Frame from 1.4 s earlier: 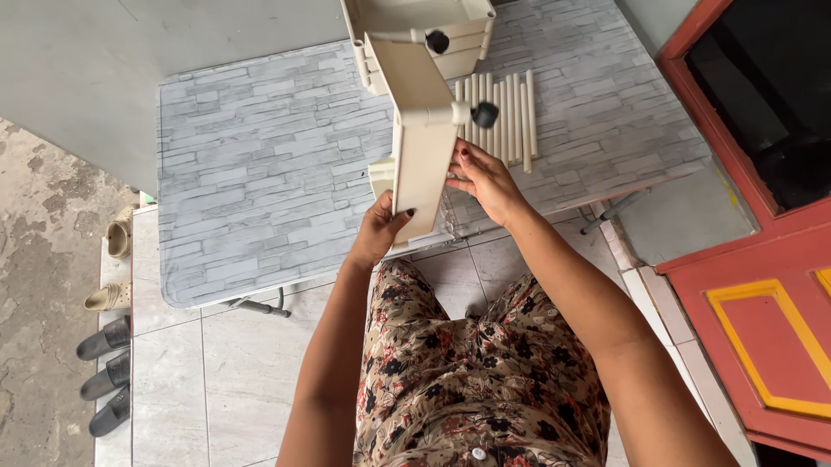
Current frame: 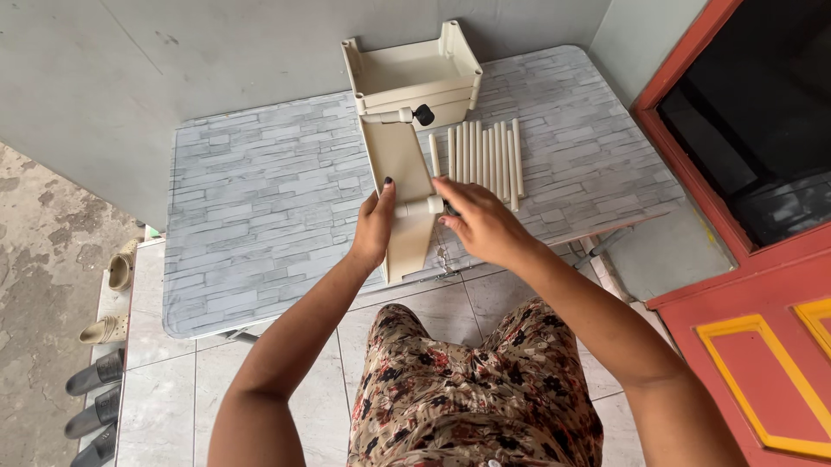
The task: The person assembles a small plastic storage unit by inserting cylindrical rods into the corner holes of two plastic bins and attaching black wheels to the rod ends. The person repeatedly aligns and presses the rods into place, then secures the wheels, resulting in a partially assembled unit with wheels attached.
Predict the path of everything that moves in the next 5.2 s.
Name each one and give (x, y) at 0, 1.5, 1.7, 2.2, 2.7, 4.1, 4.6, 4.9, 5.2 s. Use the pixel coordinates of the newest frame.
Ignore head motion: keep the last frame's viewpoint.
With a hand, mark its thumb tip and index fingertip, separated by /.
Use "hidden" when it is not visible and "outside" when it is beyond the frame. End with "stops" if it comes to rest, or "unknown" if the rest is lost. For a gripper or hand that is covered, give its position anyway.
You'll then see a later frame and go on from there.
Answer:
black caster wheel with cream stem: (443, 205) (436, 218) (442, 215) (430, 210) (423, 211) (424, 208) stops
left hand: (388, 184)/(403, 188) (390, 192)/(406, 206) (390, 193)/(407, 199) stops
right hand: (441, 219)/(434, 179) (437, 225)/(435, 211) (442, 227)/(439, 211) (450, 216)/(429, 198) (428, 216)/(420, 201) (447, 211)/(424, 196) (434, 208)/(424, 194) (435, 211)/(424, 197) (435, 209)/(429, 200)

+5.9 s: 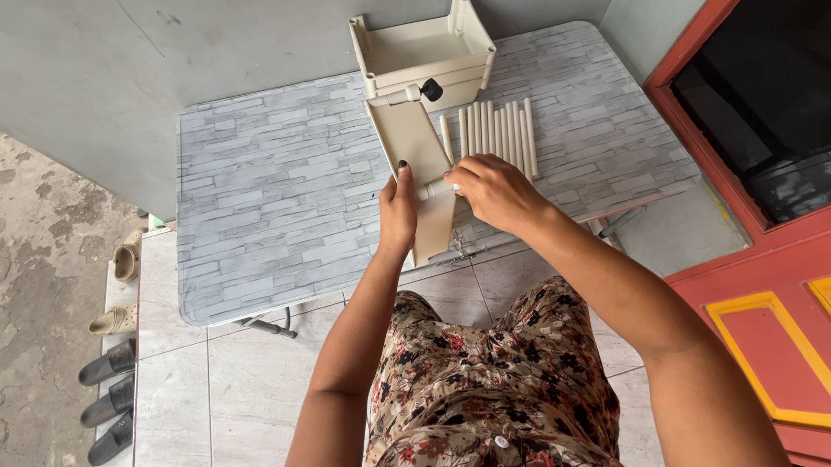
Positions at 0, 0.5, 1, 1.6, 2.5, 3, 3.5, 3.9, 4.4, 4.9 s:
black caster wheel with cream stem: (454, 185) (474, 174) (485, 209) (487, 206) (491, 197) stops
black caster wheel with cream stem: (426, 91) (424, 90) (414, 94) (416, 97) (454, 157) (460, 220) (452, 238) stops
left hand: (403, 166)/(419, 185) (396, 166)/(415, 172) (390, 173)/(405, 178) (393, 183)/(402, 185) (423, 248)/(428, 240) (415, 249)/(414, 238) (426, 201)/(427, 224) (421, 205)/(436, 225) stops
right hand: (460, 187)/(451, 180) (475, 185)/(467, 166) (474, 219)/(481, 203) (468, 216)/(474, 211) (469, 156)/(462, 128) (457, 226)/(450, 212) (453, 244)/(448, 231) (453, 250)/(456, 233) (461, 241)/(453, 229) (469, 242)/(454, 229)

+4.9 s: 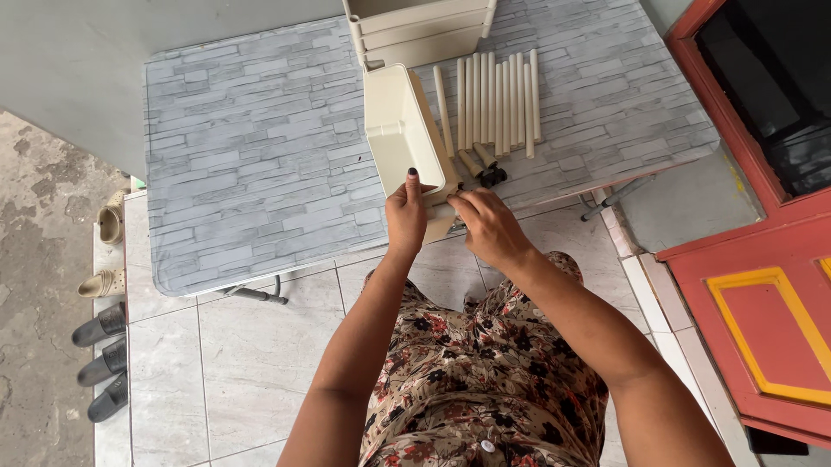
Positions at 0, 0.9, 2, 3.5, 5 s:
left hand: (411, 172)/(435, 191) (410, 172)/(433, 191) (402, 171)/(427, 191) (402, 168)/(428, 188) (393, 172)/(420, 191)
right hand: (469, 213)/(454, 198) (460, 212)/(457, 203) (451, 212)/(449, 199) (459, 209)/(446, 194) (452, 206)/(447, 195)

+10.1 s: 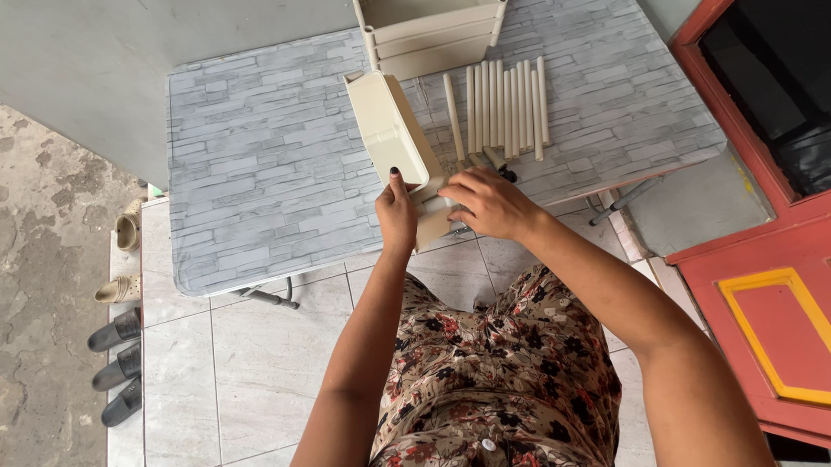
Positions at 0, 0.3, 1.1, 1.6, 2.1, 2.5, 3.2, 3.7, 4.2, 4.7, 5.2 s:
cream plastic bin: (393, 148) (398, 145) (396, 146) (398, 145) (396, 145) (401, 136) (401, 123) (385, 131) (374, 162) (348, 135) (271, 111)
black caster wheel with cream stem: (449, 201) (449, 200) (448, 199) (453, 198) (495, 167) (528, 178) (518, 175) (511, 173) stops
left hand: (393, 170)/(420, 190) (393, 170)/(421, 192) (395, 168)/(423, 191) (400, 168)/(426, 189) (395, 168)/(423, 188) (398, 168)/(425, 187) (403, 176)/(425, 191) (399, 164)/(414, 162) (373, 118)/(414, 107) (289, 183)/(256, 182) (268, 185)/(246, 192)
right hand: (448, 213)/(440, 194) (452, 206)/(450, 195) (452, 203)/(450, 193) (459, 198)/(455, 192) (497, 181)/(496, 164) (525, 182)/(533, 173) (492, 159)/(490, 151) (475, 213)/(463, 184) (442, 226)/(470, 163) (445, 157)/(443, 145) (377, 123)/(374, 119)

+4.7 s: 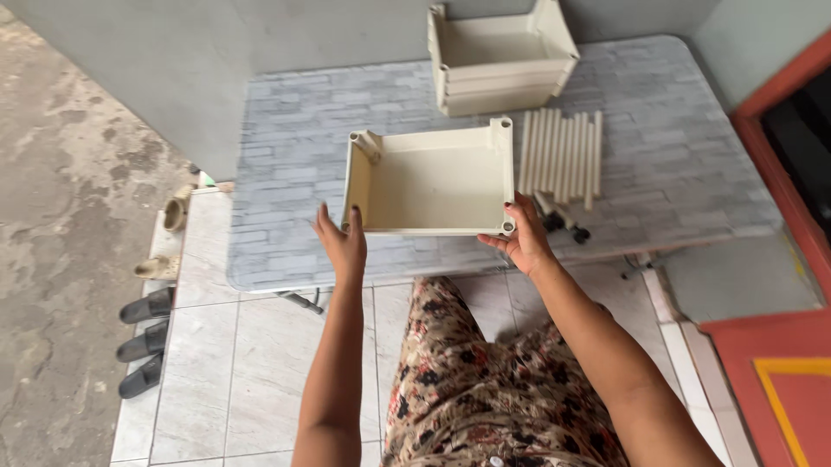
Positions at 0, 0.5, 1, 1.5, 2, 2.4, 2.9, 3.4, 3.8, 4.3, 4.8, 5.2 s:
cream plastic bin: (431, 179) (356, 144) (340, 121) (345, 115) stops
cream plastic bin: (500, 47) (500, 47) (500, 47) (500, 47) (478, 53) (480, 54) (489, 76) (457, 191) (448, 192) (450, 181) (445, 186) (442, 195)
left hand: (355, 207)/(323, 201) (329, 203)/(307, 206) (314, 172)/(286, 177) (343, 130)/(324, 130) (422, 73)/(408, 81) (423, 78)/(409, 75) (400, 95)/(407, 101) (391, 227)/(387, 225) (399, 252)/(377, 241) (407, 242)/(383, 215) (420, 237)/(408, 235) (414, 256)/(403, 244)
right hand: (508, 205)/(504, 192) (442, 160)/(438, 155) (417, 144)/(417, 129) (521, 114)/(519, 106) (573, 62)/(571, 62) (556, 71)/(564, 62) (596, 49)/(595, 41) (537, 154)/(545, 120) (507, 154)/(515, 122) (530, 173)/(533, 150) (514, 260)/(527, 243) (532, 255)/(538, 243)

